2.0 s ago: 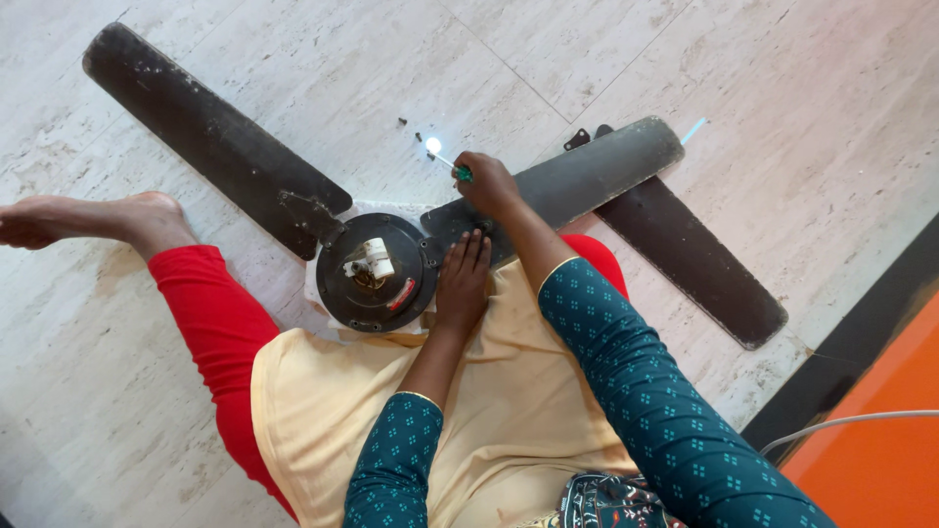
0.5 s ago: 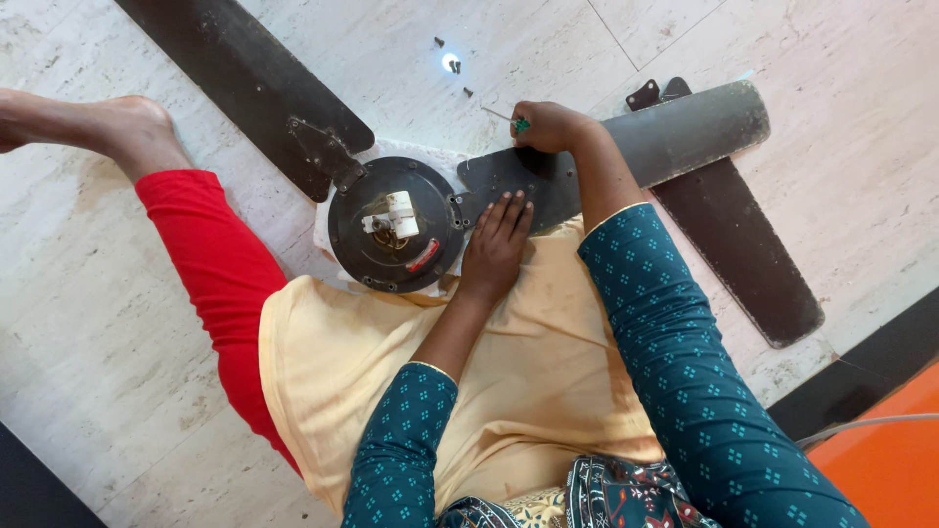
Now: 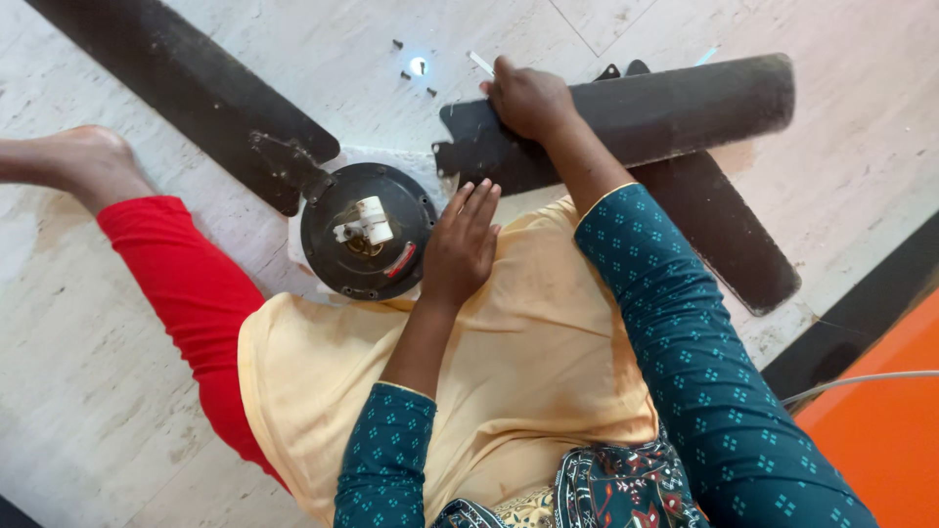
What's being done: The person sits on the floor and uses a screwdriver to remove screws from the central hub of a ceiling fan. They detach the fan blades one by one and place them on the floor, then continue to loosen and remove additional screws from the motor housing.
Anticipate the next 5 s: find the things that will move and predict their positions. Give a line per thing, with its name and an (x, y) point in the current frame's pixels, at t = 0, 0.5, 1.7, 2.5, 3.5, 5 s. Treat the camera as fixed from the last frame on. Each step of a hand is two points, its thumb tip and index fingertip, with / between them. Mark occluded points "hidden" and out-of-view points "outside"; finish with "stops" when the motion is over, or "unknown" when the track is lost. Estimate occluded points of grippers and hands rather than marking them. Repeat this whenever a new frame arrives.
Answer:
green-handled screwdriver: (486, 67) (728, 76) (409, 134) (403, 194) hidden (502, 233)
dark fan blade: (624, 122) (710, 203) (693, 182) stops
round black fan motor with one blade: (368, 230) (368, 230) (358, 213) (342, 222) (357, 234) (367, 254)
left hand: (496, 227)/(493, 190) (469, 207)/(458, 169) (369, 225)/(305, 230) (330, 229)/(292, 205) (327, 207)/(353, 174) (236, 484)/(233, 463)
right hand: (490, 84)/(509, 76) (715, 85)/(725, 96) (393, 148)/(398, 137) (395, 200)/(387, 178) (405, 315)/(414, 266) (506, 266)/(524, 249)

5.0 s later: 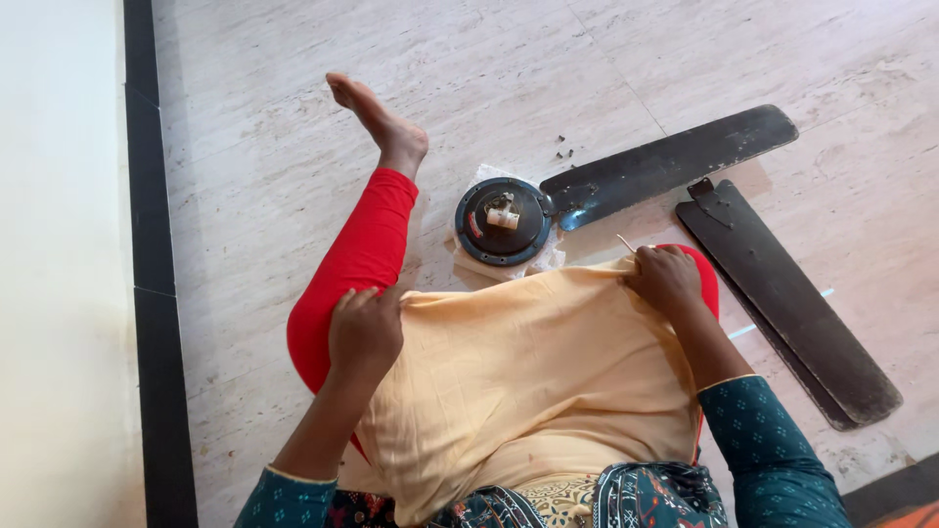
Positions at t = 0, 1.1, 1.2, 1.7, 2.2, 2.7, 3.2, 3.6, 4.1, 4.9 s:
green-handled screwdriver: (628, 246) (722, 214) (729, 208) (757, 228) (701, 187) (587, 138) (569, 154) (576, 160) (560, 172) (509, 195)
round black fan motor with one blade: (503, 220) (503, 220) (503, 220) (503, 220) (503, 220) (513, 198) (513, 194) (512, 197) (511, 197) (517, 193)
left hand: (400, 301)/(402, 290) (377, 281)/(354, 276) (381, 288)/(364, 291) (400, 262)/(395, 262) (429, 249)/(410, 234) (508, 212)/(488, 186) (521, 212)/(509, 181) (523, 208)/(498, 186) (519, 209)/(501, 189) (467, 176)/(482, 179)
right hand: (623, 274)/(642, 267) (702, 207)/(723, 220) (710, 199)/(732, 213) (747, 217)/(767, 230) (703, 198)/(701, 160) (581, 125)/(588, 131) (558, 152)/(572, 150) (561, 163)/(576, 159) (550, 175)/(561, 165) (512, 210)/(513, 196)

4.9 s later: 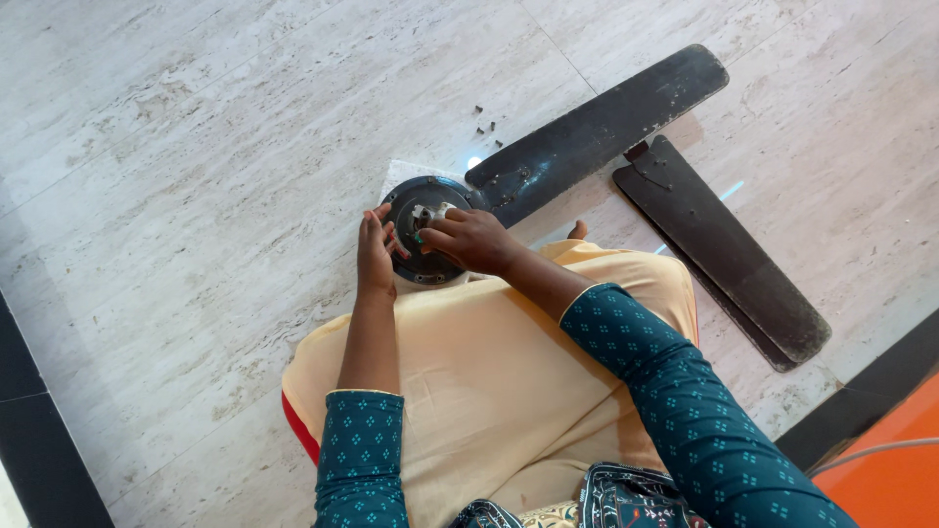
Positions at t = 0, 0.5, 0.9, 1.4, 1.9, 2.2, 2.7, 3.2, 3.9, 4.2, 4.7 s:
green-handled screwdriver: (420, 236) (448, 184) (454, 197) (437, 227) (419, 259) (464, 206) (449, 228) (462, 207) (491, 193) (491, 194) (484, 197)
round black fan motor with one blade: (430, 230) (432, 227) (431, 225) (424, 220) (422, 218) (423, 222) (420, 221) (425, 220) (413, 215) stops
left hand: (365, 215)/(386, 205) (375, 210)/(390, 205) (394, 212)/(400, 209) (397, 208)/(400, 201) (394, 208)/(399, 197) (393, 209)/(399, 198) (387, 207)/(397, 196) (384, 207)/(400, 200) (418, 224)/(410, 208) stops
right hand: (427, 253)/(425, 238) (441, 188)/(451, 180) (443, 198)/(458, 192) (433, 214)/(454, 209) (418, 247)/(430, 237) (457, 193)/(474, 197) (445, 219)/(454, 219) (460, 197)/(467, 194) (489, 199)/(496, 187) (475, 193)/(495, 190) (472, 198)/(486, 192)

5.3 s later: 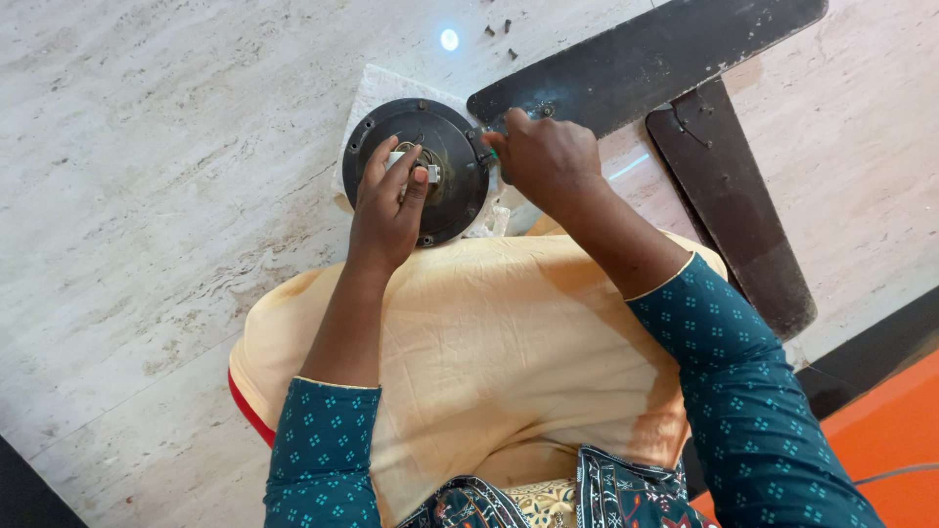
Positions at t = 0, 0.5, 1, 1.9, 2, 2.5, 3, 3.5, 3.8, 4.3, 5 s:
green-handled screwdriver: (491, 153) (486, 158) (480, 164) (483, 155) (480, 152) (486, 149) (485, 153) (485, 152) (475, 160) (475, 162) (482, 146)
left hand: (424, 171)/(418, 148) (448, 181)/(416, 137) (479, 169)/(484, 149) (477, 164)/(476, 140) (478, 167)/(476, 141) (479, 167)/(478, 140) (485, 165)/(475, 142) (478, 167)/(476, 140) (480, 172)/(472, 146) (480, 170)/(473, 147) (476, 163)/(474, 137)
right hand: (480, 134)/(518, 140) (466, 169)/(470, 153) (449, 171)/(464, 98) (475, 169)/(498, 148) (475, 160)/(493, 143) (476, 163)/(492, 137) (478, 179)/(483, 129) (476, 173)/(486, 121) (475, 168)/(473, 142) (480, 166)/(472, 146) (475, 158)/(487, 134)

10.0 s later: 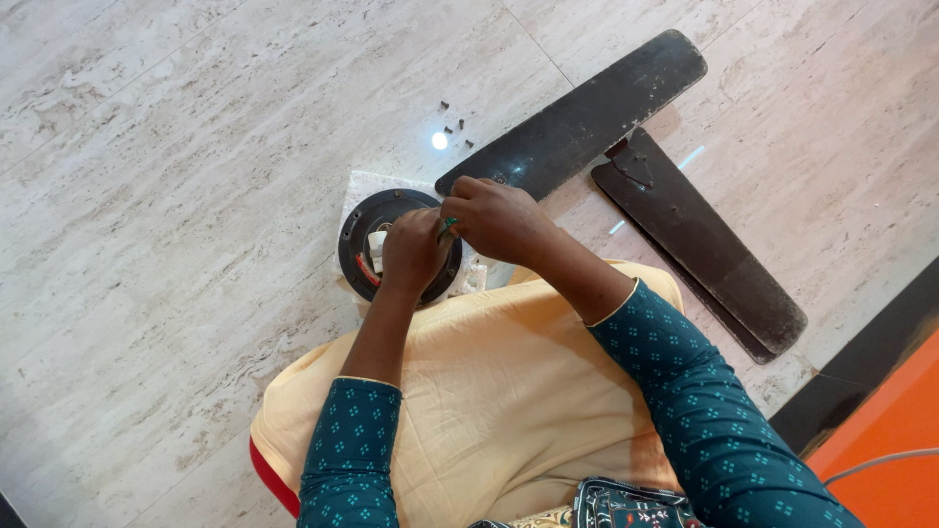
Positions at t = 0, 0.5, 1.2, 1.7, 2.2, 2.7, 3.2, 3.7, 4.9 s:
green-handled screwdriver: (449, 223) (450, 221) (450, 222) (444, 230) (448, 223) (446, 221) (450, 219) (447, 226) (520, 182)
left hand: (455, 230)/(443, 226) (454, 231)/(444, 226) (453, 232)/(444, 228) (454, 231)/(445, 215) (455, 227)/(445, 220) (457, 227)/(443, 222) (452, 228)/(445, 212) (455, 233)/(446, 223) (452, 221)/(446, 205)
right hand: (452, 228)/(450, 218) (451, 230)/(448, 213) (451, 228)/(452, 217) (453, 229)/(442, 216) (453, 224)/(445, 213) (453, 227)/(444, 212) (449, 227)/(456, 217) (452, 227)/(445, 216) (489, 199)/(488, 178)

